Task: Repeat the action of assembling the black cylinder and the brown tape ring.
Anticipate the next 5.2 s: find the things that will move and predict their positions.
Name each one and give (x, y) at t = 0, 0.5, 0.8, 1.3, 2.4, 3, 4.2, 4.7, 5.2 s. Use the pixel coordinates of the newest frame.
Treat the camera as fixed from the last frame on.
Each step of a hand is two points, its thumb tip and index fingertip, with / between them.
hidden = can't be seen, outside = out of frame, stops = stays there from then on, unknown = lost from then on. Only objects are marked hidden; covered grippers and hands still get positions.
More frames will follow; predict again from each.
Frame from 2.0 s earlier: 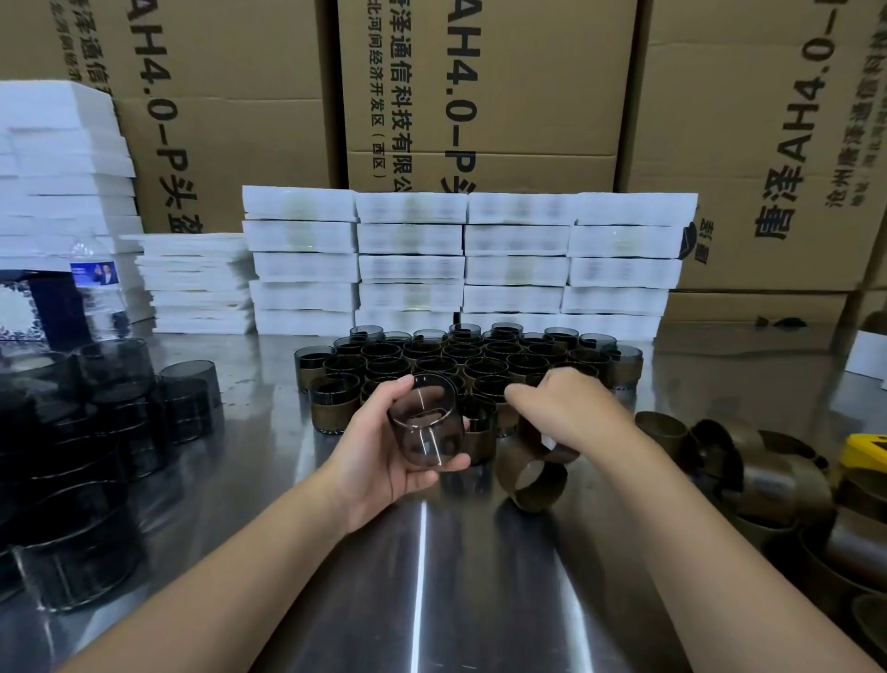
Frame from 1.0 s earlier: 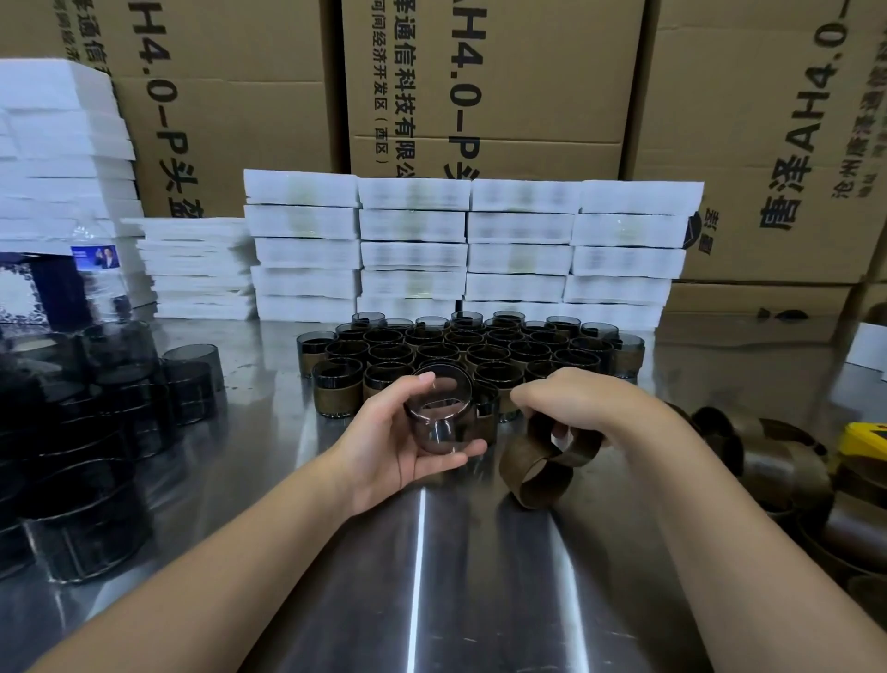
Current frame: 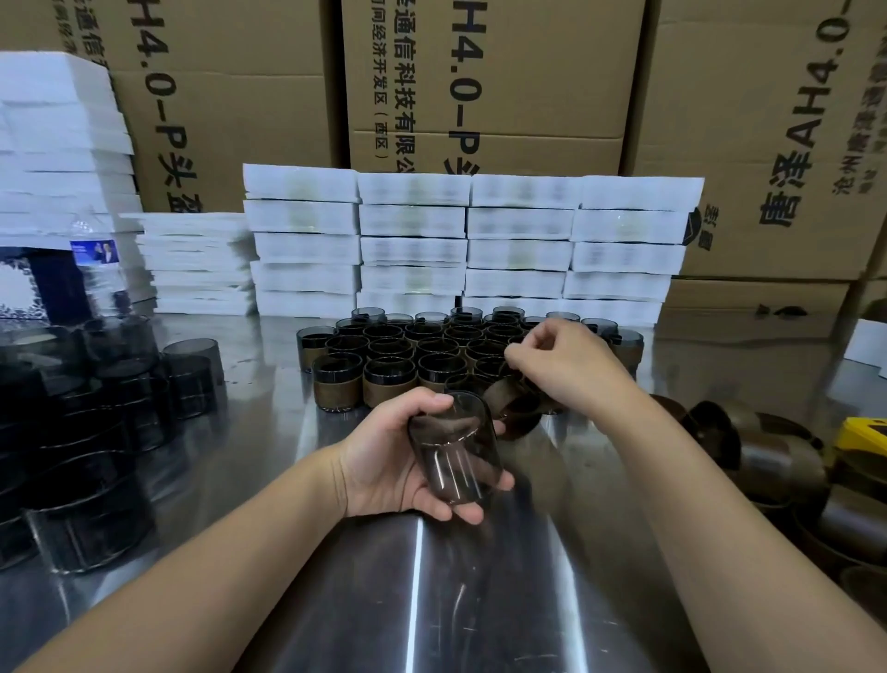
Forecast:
smoky black glass cylinder: (456, 448) (458, 437) (441, 417) (466, 446) (429, 405) (451, 414) (441, 390) (422, 378) (431, 385)
brown tape ring: (534, 389) (494, 356) (510, 367) (524, 359) (479, 340) (461, 344) (428, 342) (430, 347) (439, 364)
brown tape ring: (511, 408) (493, 393) (482, 394) (557, 474) stops
left hand: (466, 409)/(516, 441) (465, 405)/(518, 427) (442, 383)/(505, 398) (473, 412)/(509, 443) (426, 365)/(473, 388) (418, 343)/(479, 396) (426, 355)/(476, 372) (413, 369)/(435, 354) (423, 375)/(448, 360)
right hand: (505, 347)/(520, 358) (493, 328)/(497, 334) (496, 333)/(494, 340) (510, 329)/(500, 339) (477, 329)/(478, 331) (464, 343)/(475, 371) (453, 339)/(444, 312) (445, 358)/(438, 330) (461, 355)/(460, 332)

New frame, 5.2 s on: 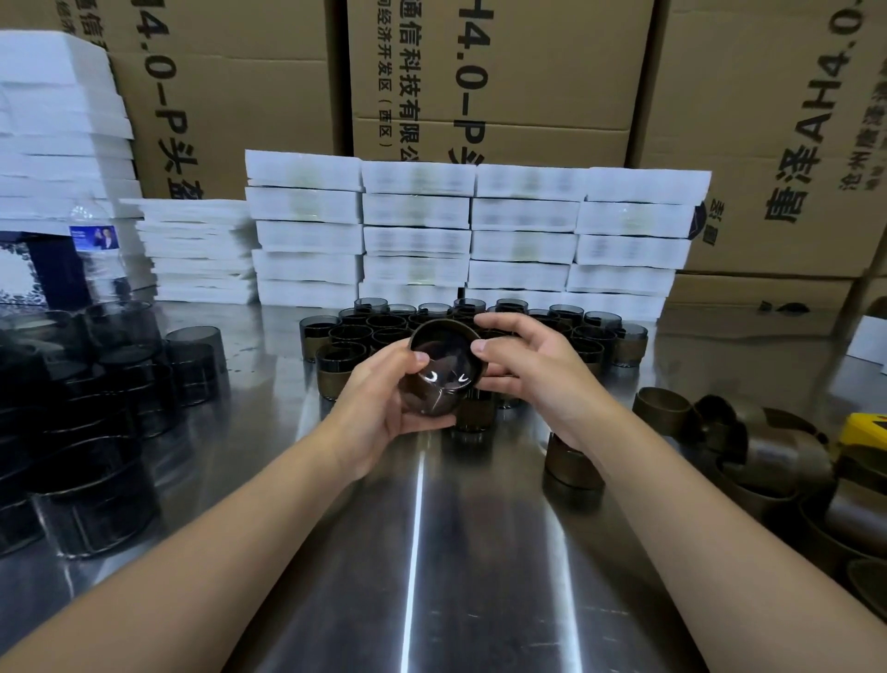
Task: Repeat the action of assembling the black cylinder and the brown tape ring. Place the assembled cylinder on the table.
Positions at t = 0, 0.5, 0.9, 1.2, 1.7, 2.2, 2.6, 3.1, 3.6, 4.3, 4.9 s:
smoky black glass cylinder: (438, 375) (437, 379) (444, 379) (440, 378) (439, 373) (519, 349) (561, 386) (546, 392) (543, 396) (542, 394) (573, 390)
brown tape ring: (446, 354) (438, 369) (444, 382) (440, 385) (439, 383) (519, 338) (561, 392) (545, 400) (542, 404) (541, 405) (577, 398)
brown tape ring: (572, 462) (572, 462) (572, 462) (572, 462) (572, 462) (572, 462) (572, 462) (572, 462) (572, 462) (572, 462) (537, 391)
smoky black glass cylinder: hidden hidden hidden hidden hidden hidden hidden (224, 456) (317, 424) (463, 443) (455, 414)
left hand: (430, 365)/(455, 350) (421, 333)/(469, 356) (415, 321)/(464, 362) (408, 324)/(451, 354) (411, 323)/(450, 351) (416, 373)/(408, 363) (258, 388)/(214, 402) (371, 487)/(358, 456) (341, 452)/(332, 386) (466, 491)/(470, 432) (481, 471)/(475, 415)
right hand: (468, 345)/(467, 322) (458, 321)/(429, 345) (461, 322)/(445, 363) (457, 325)/(448, 365) (457, 320)/(444, 363) (508, 314)/(523, 304) (550, 371)/(569, 379) (540, 384)/(555, 388) (537, 387)/(547, 389) (520, 380)/(570, 346) (503, 420)/(504, 402)

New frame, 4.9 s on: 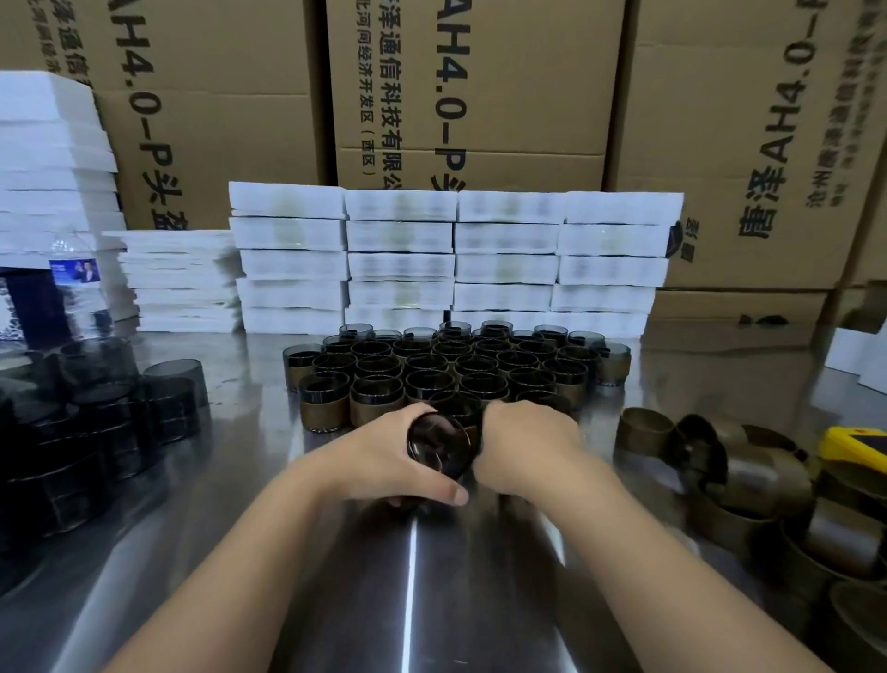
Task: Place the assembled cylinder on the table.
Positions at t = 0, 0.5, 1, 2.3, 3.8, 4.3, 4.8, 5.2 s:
brown tape ring: (503, 436) (478, 376) (461, 346) (391, 362) (397, 370) (405, 389) (400, 399) (409, 416)
smoky black glass cylinder: (438, 445) (394, 368) (377, 365) (406, 369) (414, 371) (422, 382) (421, 388) (423, 392)
left hand: (464, 505)/(458, 445) (382, 328)/(408, 333) (386, 334)/(393, 343) (410, 339)/(412, 337) (410, 346)/(428, 345) (412, 346)/(441, 358) (390, 329)/(435, 362) (400, 343)/(427, 372)
right hand: (487, 448)/(488, 429) (470, 365)/(462, 347) (475, 353)/(486, 317) (427, 377)/(457, 315) (445, 349)/(451, 354) (451, 343)/(429, 366) (451, 348)/(433, 377) (451, 345)/(433, 382)

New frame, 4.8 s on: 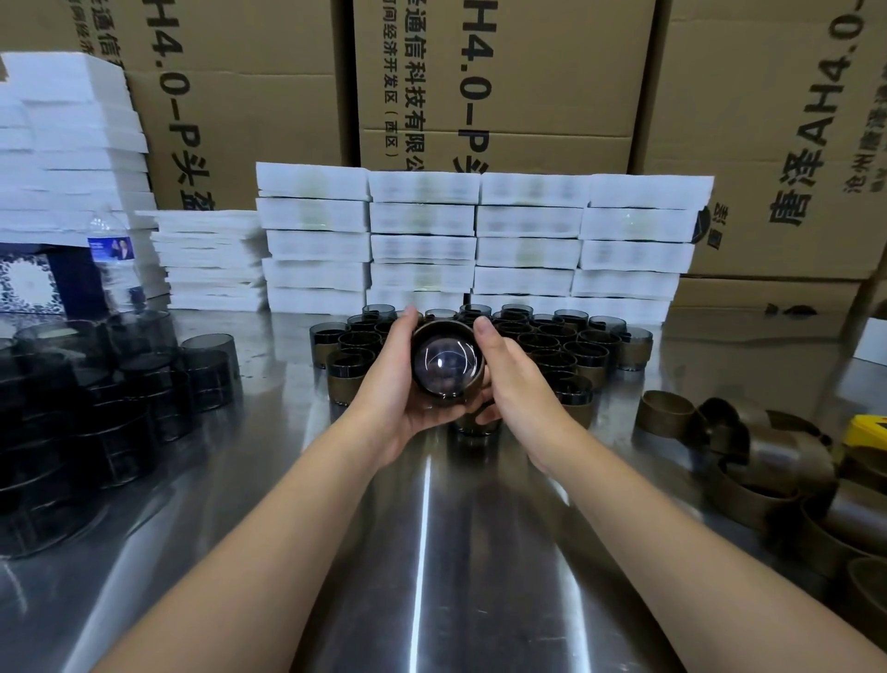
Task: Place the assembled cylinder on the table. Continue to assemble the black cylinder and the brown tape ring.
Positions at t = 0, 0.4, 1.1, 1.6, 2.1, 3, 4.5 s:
brown tape ring: (448, 357) (450, 375) (449, 375) (461, 364) (444, 414) (444, 431) (441, 404)
smoky black glass cylinder: (448, 362) (448, 367) (449, 364) (457, 375) (447, 412) (446, 427) (441, 394)
black cylinder with brown band: (474, 416) (474, 416) (474, 416) (474, 416) hidden hidden (515, 382)
left hand: (419, 304)/(461, 338) (427, 319)/(453, 347) (428, 317)/(451, 346) (370, 314)/(334, 278) (196, 318)/(117, 286) (134, 355)/(106, 337) (384, 330)/(400, 349)
right hand: (480, 322)/(458, 353) (478, 322)/(458, 358) (478, 320)/(451, 376) (463, 349)/(457, 352) (430, 396)/(446, 400) (426, 414)/(445, 419) (474, 420)/(456, 363)

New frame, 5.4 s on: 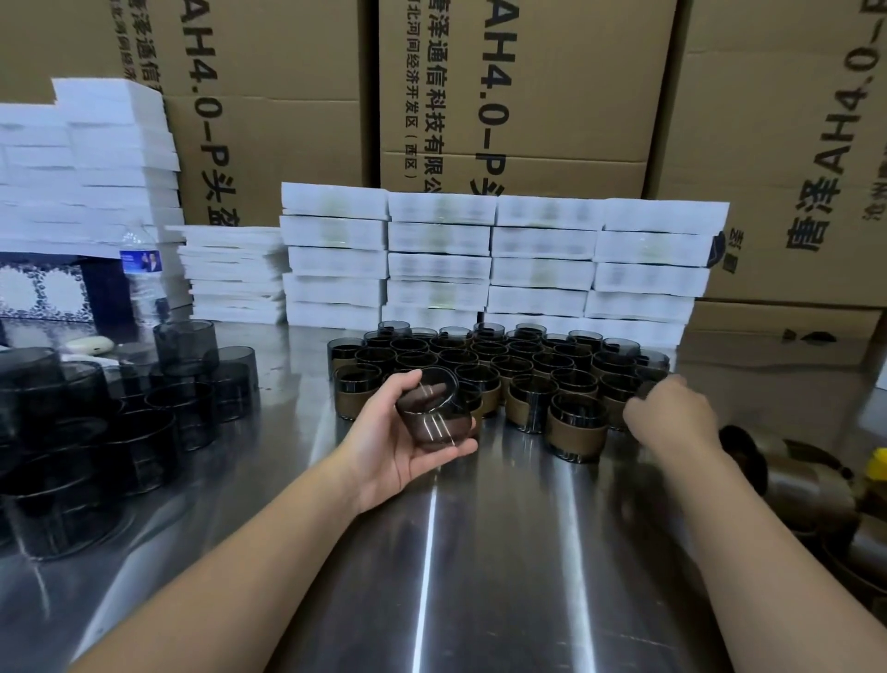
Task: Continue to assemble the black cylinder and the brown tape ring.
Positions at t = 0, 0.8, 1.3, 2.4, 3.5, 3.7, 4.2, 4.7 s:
smoky black glass cylinder: (434, 408) (444, 424) (442, 420) (446, 417) (474, 411) (474, 412) (453, 427) (445, 439)
brown tape ring: (647, 398) (469, 369) (454, 381) (459, 396) (472, 416) (472, 417) (451, 418) (445, 427)
left hand: (427, 376)/(455, 392) (422, 362)/(467, 401) (448, 372)/(469, 394) (446, 413)/(457, 384) (462, 408)/(489, 382) (459, 407)/(489, 382) (449, 375)/(485, 408) (456, 382)/(476, 411)
right hand: (644, 403)/(670, 396) (459, 389)/(489, 401) (444, 412)/(470, 413) (472, 397)/(442, 382) (476, 356)/(435, 393) (479, 360)/(437, 398) (450, 378)/(426, 417) (446, 384)/(443, 412)

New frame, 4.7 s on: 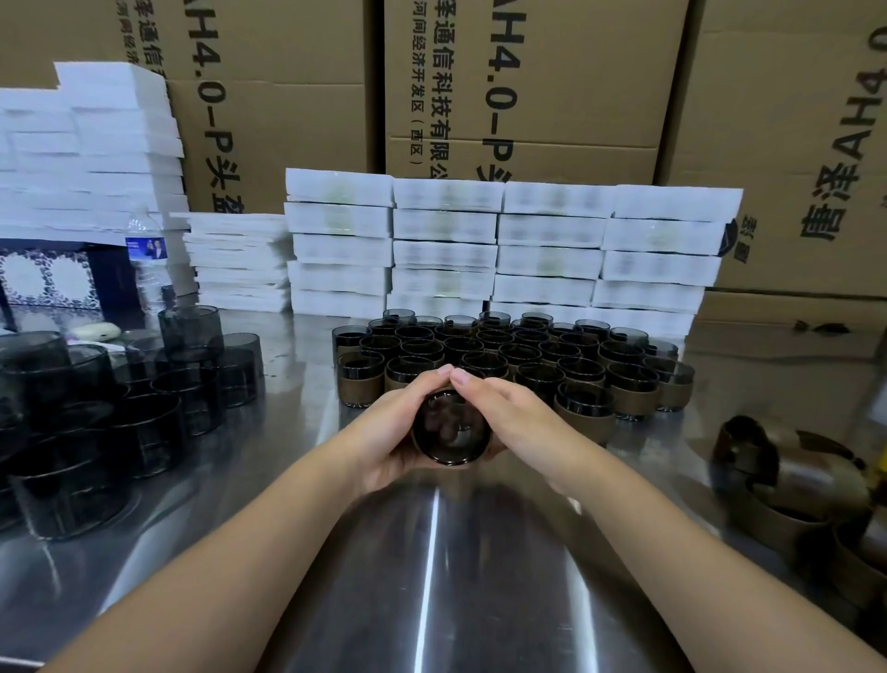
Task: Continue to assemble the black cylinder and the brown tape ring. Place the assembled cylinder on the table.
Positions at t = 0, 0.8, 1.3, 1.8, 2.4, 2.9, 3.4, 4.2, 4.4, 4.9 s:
smoky black glass cylinder: (450, 426) (432, 438) (431, 439) (431, 428) (516, 415) stops
brown tape ring: (450, 413) (433, 417) (430, 411) (432, 403) (512, 422) (505, 423) (512, 423) stops
smoky black glass cylinder: hidden hidden hidden hidden hidden hidden hidden (386, 435) (384, 432) (412, 395)
brown tape ring: (741, 444) (741, 444) (741, 444) (741, 444) (741, 444) (741, 444) (741, 444) (659, 421) (642, 388) (558, 368)
left hand: (462, 369)/(481, 398) (433, 386)/(443, 406) (427, 373)/(450, 402) (412, 347)/(429, 376) (318, 388)/(270, 362) (295, 391)/(242, 376) (316, 393)/(273, 362) (402, 399)/(424, 357) (399, 393)/(428, 361) (419, 342)/(417, 338)
right hand: (451, 370)/(448, 400) (439, 380)/(444, 423) (430, 373)/(441, 425) (439, 372)/(458, 409) (497, 382)/(524, 399) (494, 391)/(513, 399) (538, 371)/(547, 366) (654, 403)/(667, 380) (639, 355)/(634, 357) (567, 335)/(562, 346)

